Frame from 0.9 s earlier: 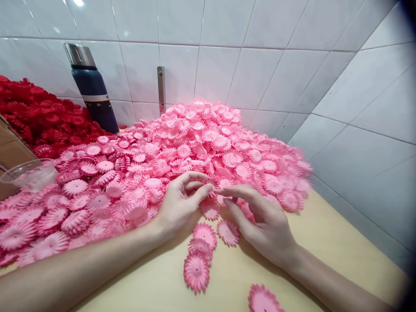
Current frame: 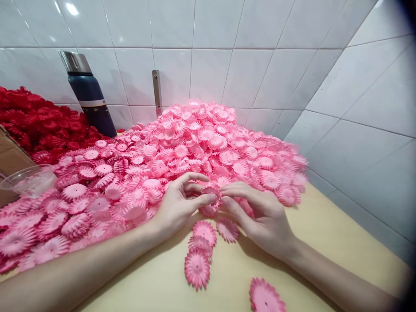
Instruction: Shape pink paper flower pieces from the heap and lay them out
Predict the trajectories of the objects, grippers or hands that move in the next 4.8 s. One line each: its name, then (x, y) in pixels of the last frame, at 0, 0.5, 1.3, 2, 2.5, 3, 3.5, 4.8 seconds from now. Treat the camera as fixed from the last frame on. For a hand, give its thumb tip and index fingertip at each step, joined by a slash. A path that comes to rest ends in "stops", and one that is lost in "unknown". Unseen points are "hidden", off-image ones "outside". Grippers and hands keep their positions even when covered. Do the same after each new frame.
small pink paper flower stack: (213, 196) (214, 193) (209, 185) (218, 194) (219, 195) (216, 190) (218, 192) (202, 184)
left hand: (219, 196)/(209, 184) (217, 192)/(216, 191) (209, 185)/(209, 194) (221, 199)/(220, 202) (220, 196)/(216, 203) (215, 186)/(211, 194) (221, 192)/(216, 199) (206, 181)/(194, 188)
right hand: (226, 201)/(218, 197) (222, 201)/(219, 196) (235, 184)/(233, 185) (220, 204)/(216, 203) (224, 199)/(221, 203) (228, 190)/(225, 197) (225, 196)/(224, 196) (238, 179)/(241, 180)

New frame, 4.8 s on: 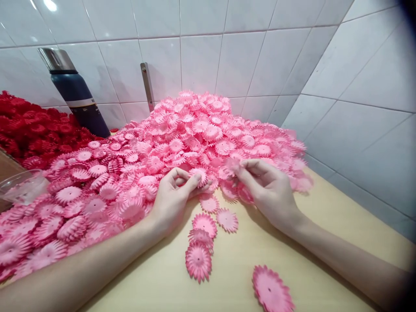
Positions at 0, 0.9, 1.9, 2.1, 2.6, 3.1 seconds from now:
small pink paper flower stack: (199, 177) (212, 182) (199, 173) stops
thin light pink paper flower: (302, 182) (311, 189) stops
left hand: (203, 173)/(191, 181) (214, 184)/(213, 184) (205, 177)/(203, 164) (207, 178)/(204, 166) (207, 180)/(204, 168) (208, 181)/(205, 169)
right hand: (235, 168)/(239, 170) (227, 179)/(234, 175) (254, 167)/(231, 166) (235, 203)/(215, 187) (217, 242)/(210, 203) (216, 241)/(208, 219)

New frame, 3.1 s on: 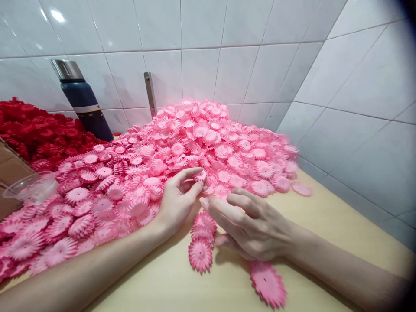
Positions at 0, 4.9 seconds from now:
right hand: (216, 235)/(208, 216) (202, 217)/(191, 211)

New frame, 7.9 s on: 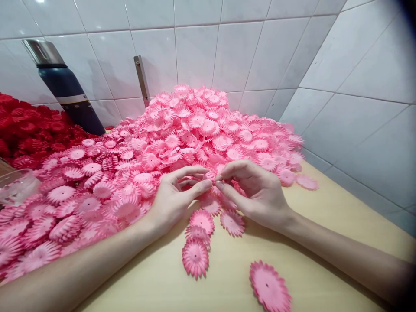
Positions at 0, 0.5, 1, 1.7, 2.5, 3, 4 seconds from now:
left hand: (218, 184)/(211, 172) (216, 184)/(208, 182) (216, 182)/(212, 180) (218, 183)/(211, 177) (215, 185)/(211, 191) (216, 186)/(219, 190) (215, 187)/(215, 189)

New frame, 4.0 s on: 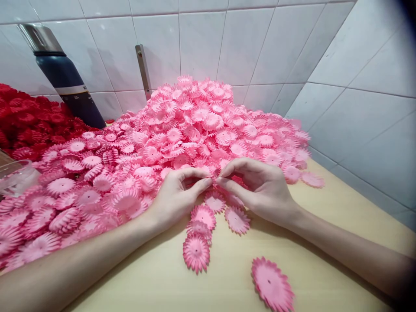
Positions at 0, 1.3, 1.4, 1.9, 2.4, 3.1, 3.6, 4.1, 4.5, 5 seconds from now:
small pink paper flower stack: (213, 178) (215, 176) (215, 174) (215, 179) (203, 169) (215, 173) (218, 178) (215, 171) (199, 167) (209, 172)
left hand: (217, 182)/(217, 184) (218, 177)/(211, 183) (215, 175)/(209, 180) (219, 182)/(216, 186) (200, 166)/(198, 172) (211, 176)/(210, 180) (229, 198)/(212, 177) (210, 169)/(204, 177) (206, 170)/(198, 167) (212, 175)/(206, 169)
right hand: (221, 181)/(223, 179) (225, 173)/(229, 172) (226, 171)/(233, 171) (216, 188)/(219, 184) (220, 173)/(229, 171) (223, 179)/(221, 179) (222, 187)/(225, 181) (234, 164)/(245, 166) (233, 169)/(232, 162) (229, 176)/(224, 168)

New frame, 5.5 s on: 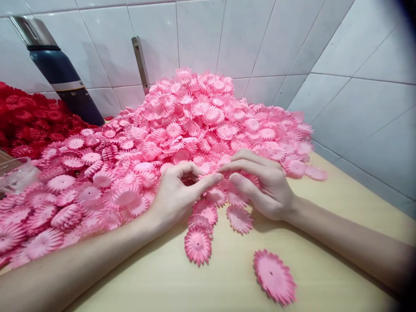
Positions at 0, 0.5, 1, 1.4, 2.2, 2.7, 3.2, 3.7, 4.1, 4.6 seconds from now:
small pink paper flower stack: (208, 174) (210, 177) (209, 175) (199, 162) (213, 174) (212, 175) (213, 175) (214, 177) (214, 177) (221, 156)
pale pink paper flower: (239, 219) (239, 219) (239, 219) (239, 219) (239, 219) (239, 219) (239, 219) (234, 232) stops
left hand: (225, 177)/(209, 186) (224, 186)/(215, 178) (225, 182)/(220, 176) (212, 164)/(207, 158) (224, 182)/(212, 173) (224, 183)/(216, 174) (225, 185)/(217, 172) (226, 189)/(220, 174) (227, 190)/(221, 174) (218, 173)/(206, 163)
right hand: (228, 177)/(219, 178) (219, 186)/(215, 185) (219, 186)/(215, 186) (249, 145)/(252, 155) (221, 185)/(216, 184) (218, 187)/(212, 185) (219, 190)/(214, 189) (220, 192)/(214, 191) (219, 194)/(215, 193) (231, 160)/(233, 163)

